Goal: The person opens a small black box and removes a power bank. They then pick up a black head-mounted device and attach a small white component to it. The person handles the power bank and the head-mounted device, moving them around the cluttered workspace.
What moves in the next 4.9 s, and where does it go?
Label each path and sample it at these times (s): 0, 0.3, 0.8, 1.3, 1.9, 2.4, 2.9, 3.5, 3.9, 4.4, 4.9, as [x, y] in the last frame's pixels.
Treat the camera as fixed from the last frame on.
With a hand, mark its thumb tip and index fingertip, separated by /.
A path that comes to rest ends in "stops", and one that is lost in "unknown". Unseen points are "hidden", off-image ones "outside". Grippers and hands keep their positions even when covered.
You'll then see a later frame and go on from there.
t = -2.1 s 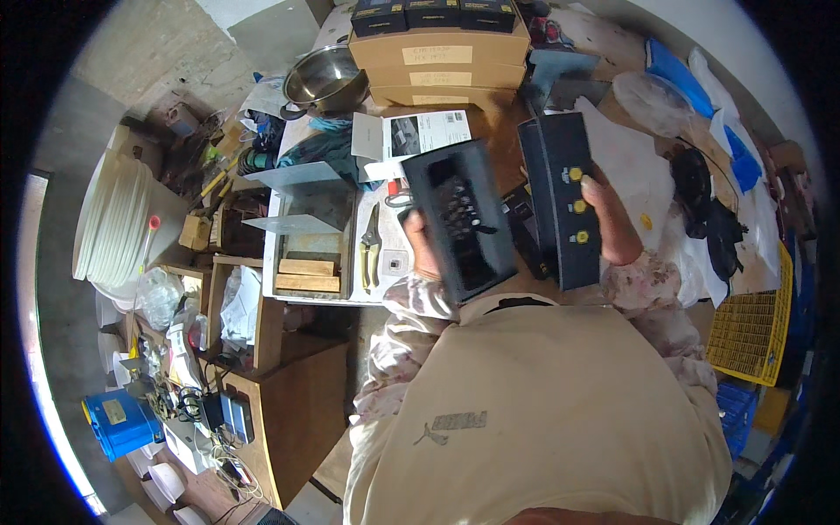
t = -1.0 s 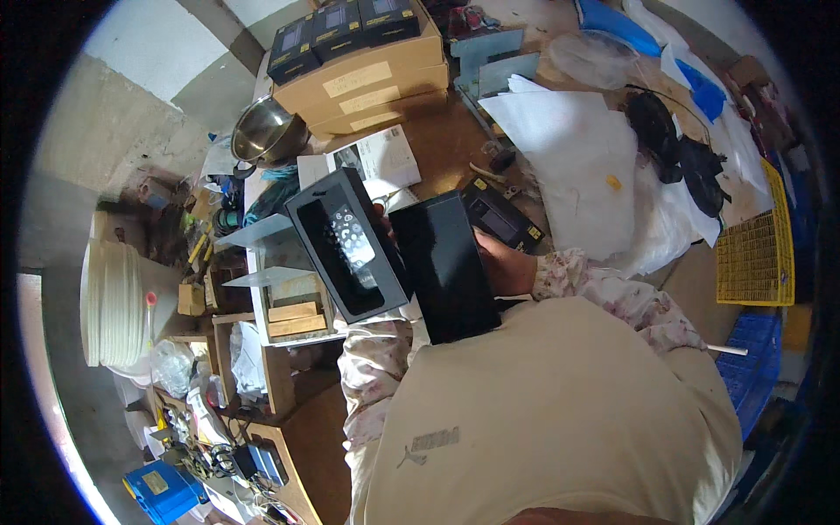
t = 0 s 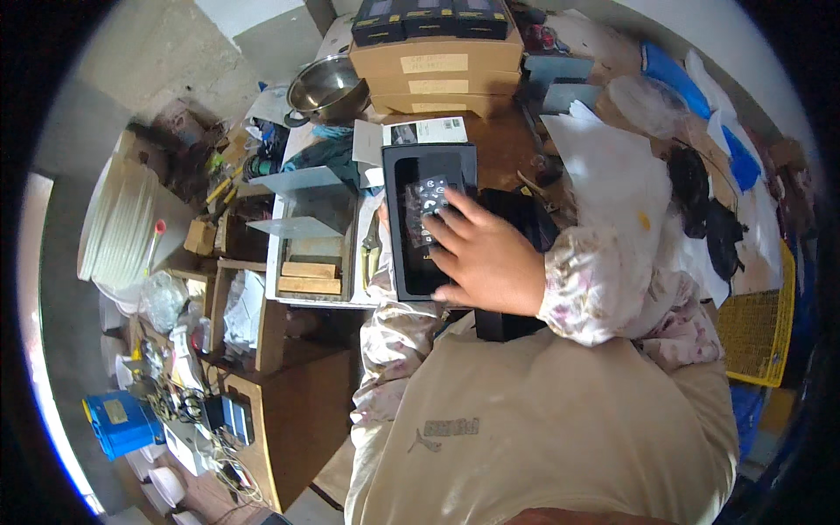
black power bank box with yellow markings: [430, 220] [424, 221] [405, 221] [439, 235] [482, 220] [459, 188] outside outside stops
black power bank box with yellow markings: [538, 217] [538, 217] [538, 217] [538, 217] [538, 217] [538, 217] [538, 217] [538, 217] [522, 207] [544, 249] [563, 262]
left hand: [399, 202]/[431, 178] [392, 209]/[427, 182] [375, 217]/[421, 183] [378, 211]/[424, 200] [447, 216]/[431, 182] [402, 196]/[433, 179] [368, 280]/[381, 259] [397, 264]/[392, 249] [419, 283]/[422, 272] [457, 215]/[464, 198] [474, 240]/[495, 222]
right hand: [443, 295]/[442, 250] [449, 284]/[439, 243] [539, 229]/[502, 237] [562, 214]/[518, 206] [497, 210]/[504, 158] [498, 189]/[476, 180] outside [464, 239]/[467, 194] [517, 249]/[532, 199] [547, 271]/[512, 222] [558, 295]/[525, 230]

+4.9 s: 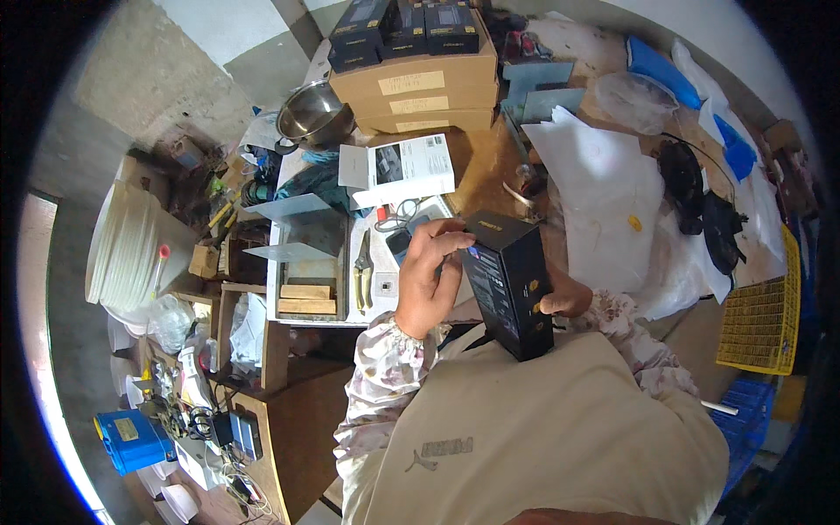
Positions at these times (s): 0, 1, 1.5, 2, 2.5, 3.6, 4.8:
black power bank box with yellow markings: [508, 285] [511, 256] [503, 252] [502, 250] [494, 252] [497, 235] [399, 251]
left hand: [451, 258]/[468, 240] [477, 274]/[433, 206] [488, 262]/[447, 198] [488, 276]/[456, 202] [483, 280]/[452, 208] [459, 266]/[440, 209] [361, 263]/[406, 227]
right hand: [540, 309]/[508, 244] [525, 269]/[525, 203] [514, 266]/[512, 199] [510, 264]/[511, 198] [504, 269]/[511, 197] [514, 243]/[520, 180] [614, 164]/[601, 131]

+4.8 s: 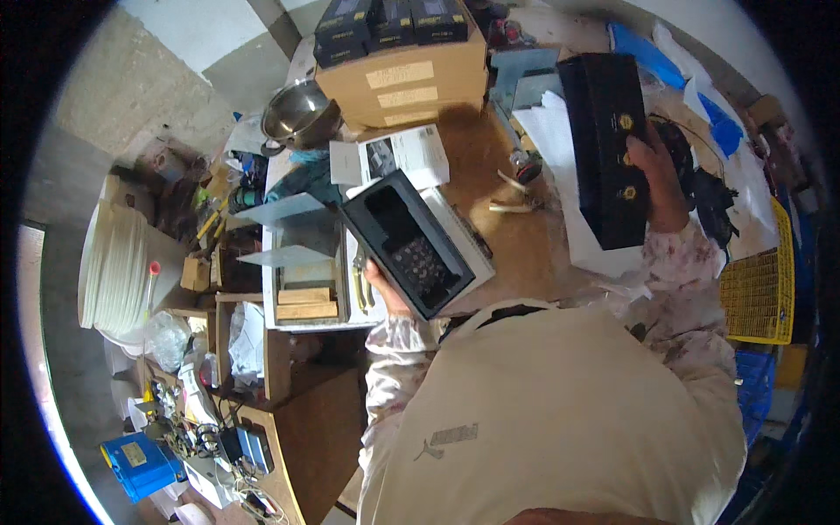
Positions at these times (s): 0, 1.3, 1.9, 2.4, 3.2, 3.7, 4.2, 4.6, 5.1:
black power bank box with yellow markings: [408, 244] [435, 264] [458, 248] [439, 204] [457, 21] outside stops
black power bank box with yellow markings: hidden hidden hidden hidden hidden [514, 57] [514, 57] [533, 52] [581, 16]
left hand: [365, 260]/[407, 221] [402, 287]/[428, 276] [419, 265]/[442, 247] [429, 249]/[423, 228] [413, 250]/[410, 231] [370, 268]/[371, 258] [375, 252]/[374, 247] [380, 250]/[376, 247] [454, 180]/[410, 143]
right hand: [621, 147]/[603, 115] [454, 282]/[466, 221] [506, 254]/[491, 237] [490, 256]/[491, 208] [487, 35]/[486, 38] outside/[524, 0] [539, 53]/[523, 39] [553, 73]/[537, 45] [587, 62]/[566, 44]

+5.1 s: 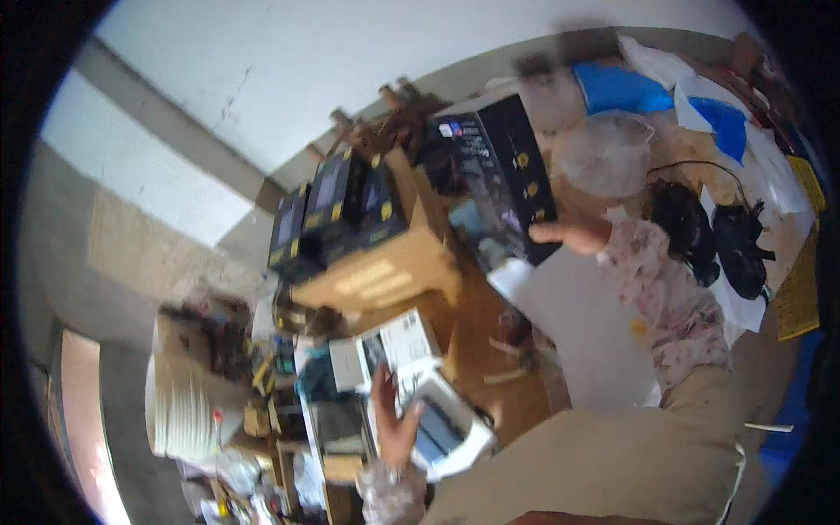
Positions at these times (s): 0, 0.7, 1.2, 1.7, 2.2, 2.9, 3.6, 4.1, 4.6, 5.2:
black power bank box with yellow markings: [496, 181] [471, 464] [469, 497] [468, 497] [472, 490] [474, 492] [482, 478] [482, 485] [482, 480] [495, 471]
left hand: [421, 404]/[380, 371] [490, 483]/[438, 426] [455, 485]/[437, 466] [450, 488]/[437, 470] [438, 477]/[424, 471] [462, 468]/[438, 445] [449, 464]/[437, 431] [438, 473]/[428, 446] [438, 467]/[422, 451] [497, 485]/[466, 444]
right hand: [529, 235]/[507, 200] [495, 470]/[482, 398] [495, 487]/[473, 435] [494, 480]/[476, 424] [480, 483]/[470, 427] [489, 460]/[483, 417] [479, 479]/[476, 426] [475, 492]/[477, 435] [475, 487]/[473, 435] [497, 478]/[509, 420]

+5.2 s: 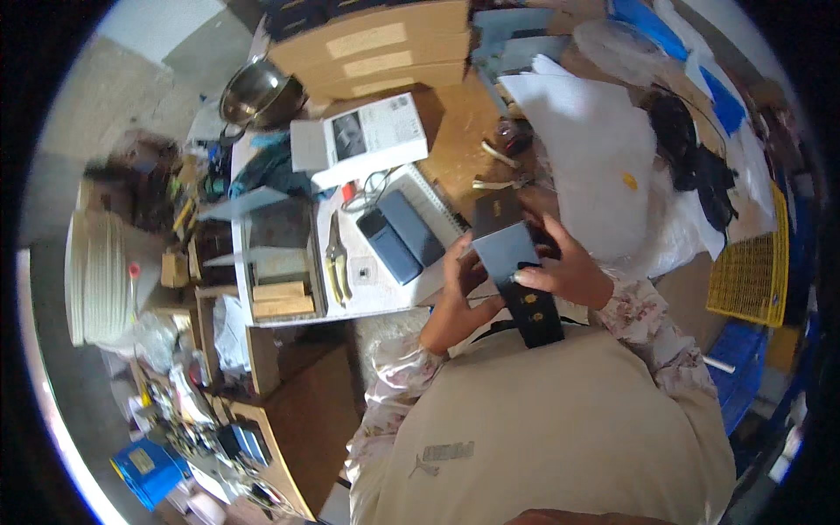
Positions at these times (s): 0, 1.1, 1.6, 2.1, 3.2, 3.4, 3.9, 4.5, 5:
black power bank box with yellow markings: [514, 269] [513, 255] [514, 260] [491, 267] [419, 253] [456, 233] [445, 201] [455, 189] [429, 191]
left hand: [499, 301]/[469, 235] [510, 308]/[461, 225] [498, 301]/[434, 227] [483, 302]/[434, 215] [372, 252]/[420, 223] [426, 237]/[420, 194] [401, 207]/[401, 169] [415, 193]/[411, 158] [373, 191]/[413, 171]
right hand: [518, 278]/[523, 210] [509, 273]/[513, 182] [516, 274]/[514, 185] [499, 279]/[499, 185] [516, 199]/[514, 157] [449, 217]/[461, 157] [461, 167]/[470, 121] [483, 160]/[485, 115] [487, 144]/[481, 108]

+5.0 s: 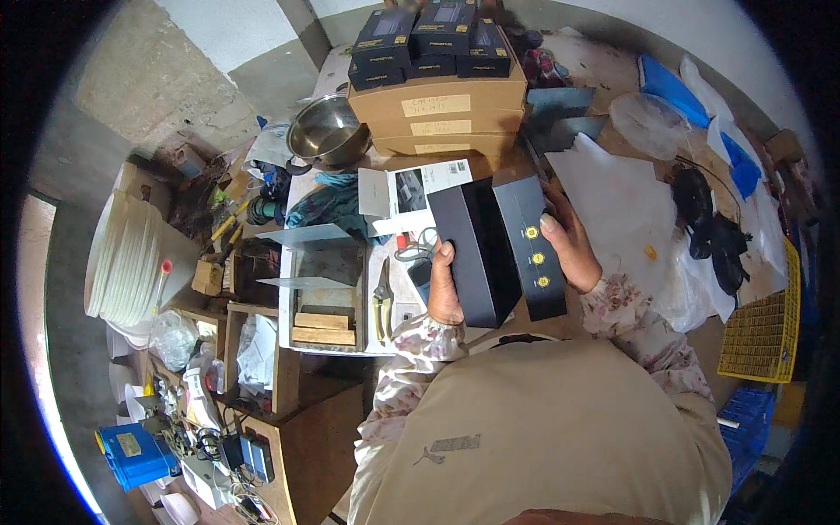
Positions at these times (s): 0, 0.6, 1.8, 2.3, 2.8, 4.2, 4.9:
black power bank box with yellow markings: [383, 34] [383, 34] [378, 39] [364, 35] hidden [390, 30] [390, 30]
black power bank box with yellow markings: [488, 252] [499, 255] [484, 33] [466, 29] hidden [483, 18] [483, 18]
left hand: [441, 244]/[474, 232] [478, 256]/[478, 229] [382, 64]/[362, 52] [351, 71]/[322, 56] [397, 327]/[386, 312] [568, 360]/[571, 336] [634, 319]/[635, 298]
right hand: [542, 219]/[537, 186] [510, 239]/[525, 197] [495, 27]/[502, 35] [480, 14]/[495, 23] [606, 227]/[591, 221] [700, 357]/[697, 346] [741, 290]/[745, 287]

